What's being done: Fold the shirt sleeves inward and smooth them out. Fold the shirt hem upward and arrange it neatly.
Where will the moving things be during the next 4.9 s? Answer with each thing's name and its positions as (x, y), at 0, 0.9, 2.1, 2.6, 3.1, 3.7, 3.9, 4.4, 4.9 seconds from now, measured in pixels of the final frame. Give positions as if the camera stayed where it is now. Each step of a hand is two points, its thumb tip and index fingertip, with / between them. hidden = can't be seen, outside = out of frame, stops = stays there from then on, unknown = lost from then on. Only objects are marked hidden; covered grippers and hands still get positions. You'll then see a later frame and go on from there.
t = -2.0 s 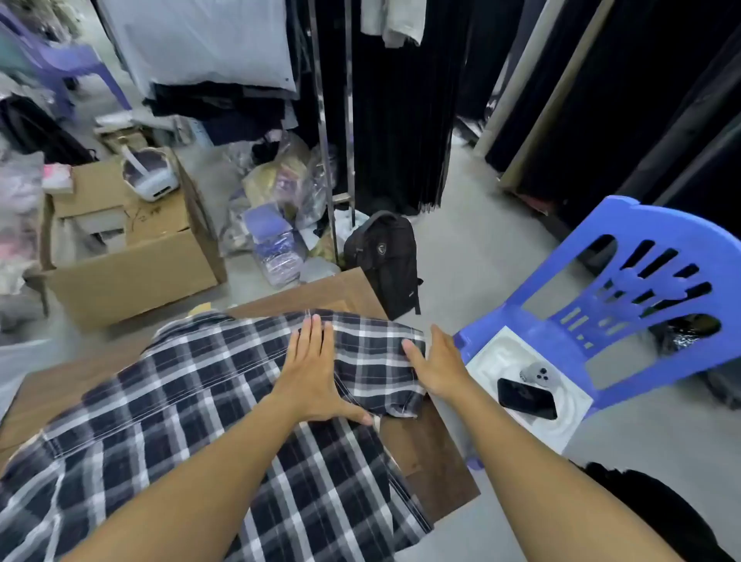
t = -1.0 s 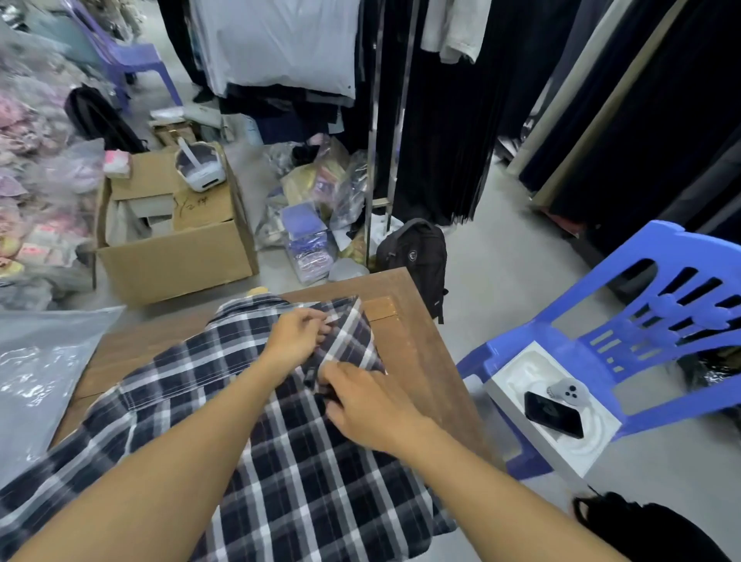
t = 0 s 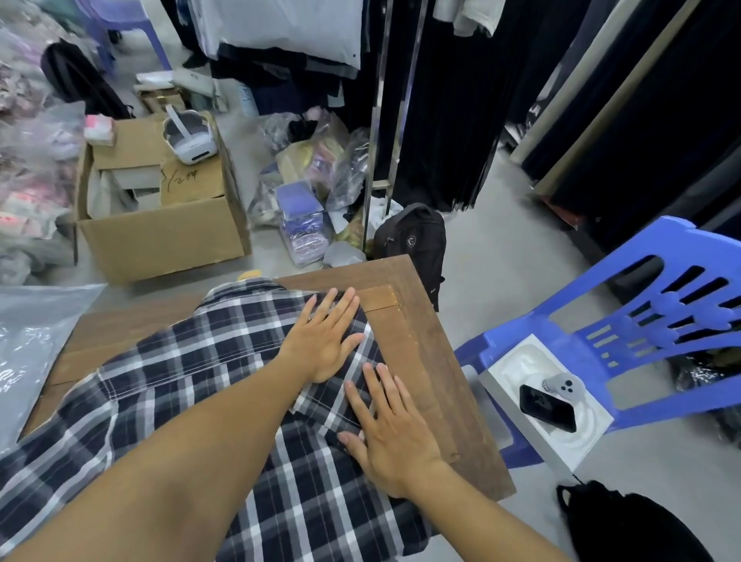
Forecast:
dark plaid shirt: (255, 446) (241, 458) (262, 456) (245, 461) (251, 470) (268, 454) (262, 462) (273, 461) (266, 429)
left hand: (361, 332)/(353, 296) outside (180, 471)/(157, 428) (141, 500)/(127, 440) (82, 558)/(70, 557) (193, 515)/(174, 448) (187, 495)/(176, 441) (130, 374)/(119, 369) (119, 314)/(105, 322)
right hand: (338, 432)/(349, 379) (128, 383)/(74, 370) (132, 359)/(119, 356) (101, 380)/(132, 351) (214, 419)/(197, 399) (131, 410)/(112, 391) (143, 381)/(136, 359) (345, 310)/(356, 298) (356, 274)/(352, 275)

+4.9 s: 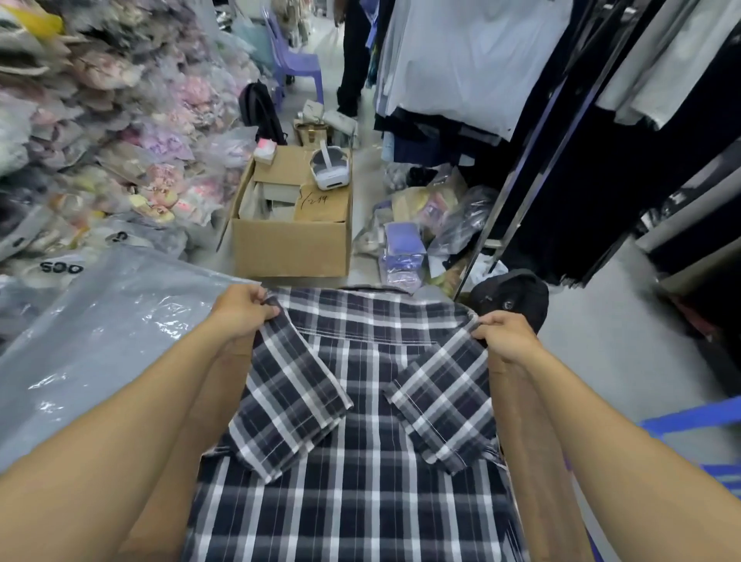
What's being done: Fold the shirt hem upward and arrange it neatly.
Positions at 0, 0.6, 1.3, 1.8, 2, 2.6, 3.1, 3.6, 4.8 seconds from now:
dark plaid shirt: (365, 452) (368, 344) (357, 435) (353, 445) (351, 454) (350, 454) (351, 459) (352, 445) (356, 419)
left hand: (276, 310)/(267, 314) (276, 198)/(268, 191) (285, 373)/(285, 377) (257, 416)/(262, 409) (276, 412)/(270, 402) (268, 379)/(257, 376) (274, 339)/(256, 338) (252, 328)/(255, 324) (261, 388)/(241, 372)
right hand: (476, 332)/(472, 332) (506, 230)/(492, 228) (456, 392)/(456, 392) (453, 448)/(453, 440) (444, 434)/(451, 418) (443, 416)/(457, 410) (456, 369)/(453, 380) (471, 352)/(464, 349) (461, 417)/(467, 391)

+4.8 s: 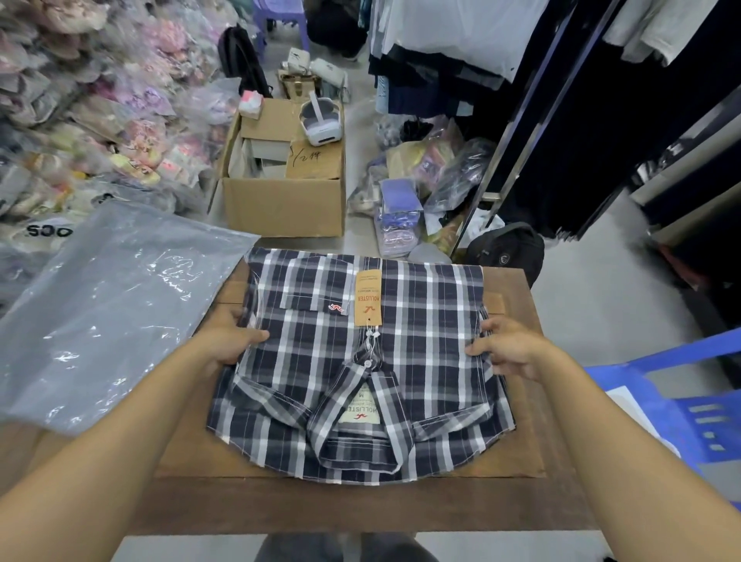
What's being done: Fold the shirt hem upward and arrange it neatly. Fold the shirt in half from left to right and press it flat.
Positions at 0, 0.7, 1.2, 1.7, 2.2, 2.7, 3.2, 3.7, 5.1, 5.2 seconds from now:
dark plaid shirt: (364, 359) (364, 369) (365, 370) (365, 365) (370, 370) (406, 375) (404, 376) (366, 366) (369, 373) (368, 374)
left hand: (271, 333)/(249, 320) (335, 307)/(316, 268) (329, 298)/(304, 262) (321, 284)/(303, 255) (372, 392)/(377, 306) (412, 414)/(417, 317) (443, 404)/(429, 307) (289, 307)/(298, 318) (378, 351)/(363, 303) (378, 349)/(362, 304)
right hand: (464, 353)/(469, 332) (408, 319)/(422, 285) (416, 297)/(431, 271) (417, 289)/(429, 264) (458, 318)/(496, 306) (503, 346)/(508, 336) (423, 317)/(444, 302) (309, 337)/(331, 311) (379, 330)/(400, 298) (379, 356)/(405, 320)

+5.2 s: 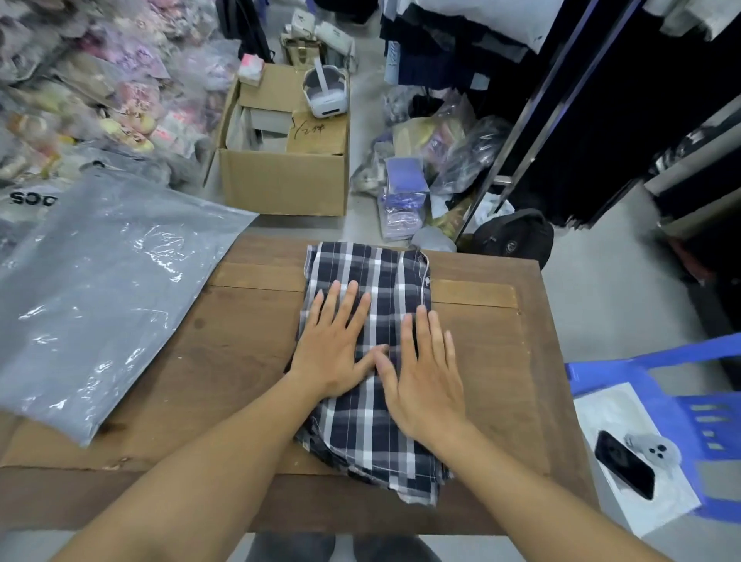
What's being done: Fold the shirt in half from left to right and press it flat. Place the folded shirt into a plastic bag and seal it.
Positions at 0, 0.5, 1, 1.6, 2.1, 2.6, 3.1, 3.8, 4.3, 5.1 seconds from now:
dark plaid shirt: (370, 369) (370, 368) (419, 369) (427, 356) (421, 344) (423, 341) (431, 353) (423, 375) (425, 379) (421, 366)
gray plastic zip bag: (104, 290) (104, 290) (104, 290) (87, 292) (52, 333) (122, 322) (165, 314) (211, 296) (204, 299) (194, 309)
left hand: (381, 342)/(366, 293) (369, 358)/(352, 300) (409, 425)/(383, 363) (222, 285)/(209, 258) (98, 374)/(95, 411) (213, 300)/(186, 299) (284, 342)/(281, 346) (278, 326)/(280, 336) (287, 326)/(289, 332) (305, 337)/(303, 341)
right hand: (383, 351)/(412, 312) (413, 347)/(448, 321) (435, 319)/(413, 296) (336, 317)/(309, 316) (341, 321)/(318, 319) (341, 322)/(327, 324) (352, 316)/(332, 311) (325, 367)/(318, 363) (321, 367)/(316, 361) (311, 334)/(299, 338)

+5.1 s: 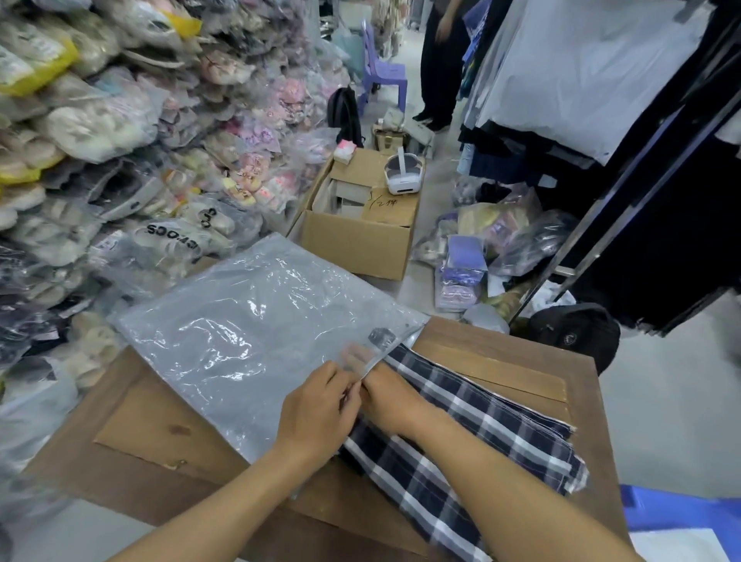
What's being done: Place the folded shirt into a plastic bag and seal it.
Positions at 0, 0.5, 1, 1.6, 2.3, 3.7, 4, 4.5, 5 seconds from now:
dark plaid shirt: (457, 440) (442, 445) (359, 409) (322, 392) (271, 378) (326, 396) stops
gray plastic zip bag: (266, 342) (271, 345) (264, 355) (265, 356) (278, 365) (315, 375) (316, 378) (331, 382) (331, 382)
left hand: (356, 385)/(353, 389) (362, 399)/(364, 399) (369, 394)/(371, 396) (376, 395)/(381, 382) (393, 408)/(400, 398) (468, 311)/(464, 317) (469, 303)/(465, 312) (472, 297)/(470, 306) (452, 311)/(453, 304)
right hand: (359, 384)/(348, 385) (438, 388)/(452, 376) (390, 360)/(395, 349) (410, 381)/(428, 379) (375, 376)/(384, 374) (468, 322)/(470, 333) (448, 392)/(457, 398) outside/(449, 561) (455, 397)/(462, 410)

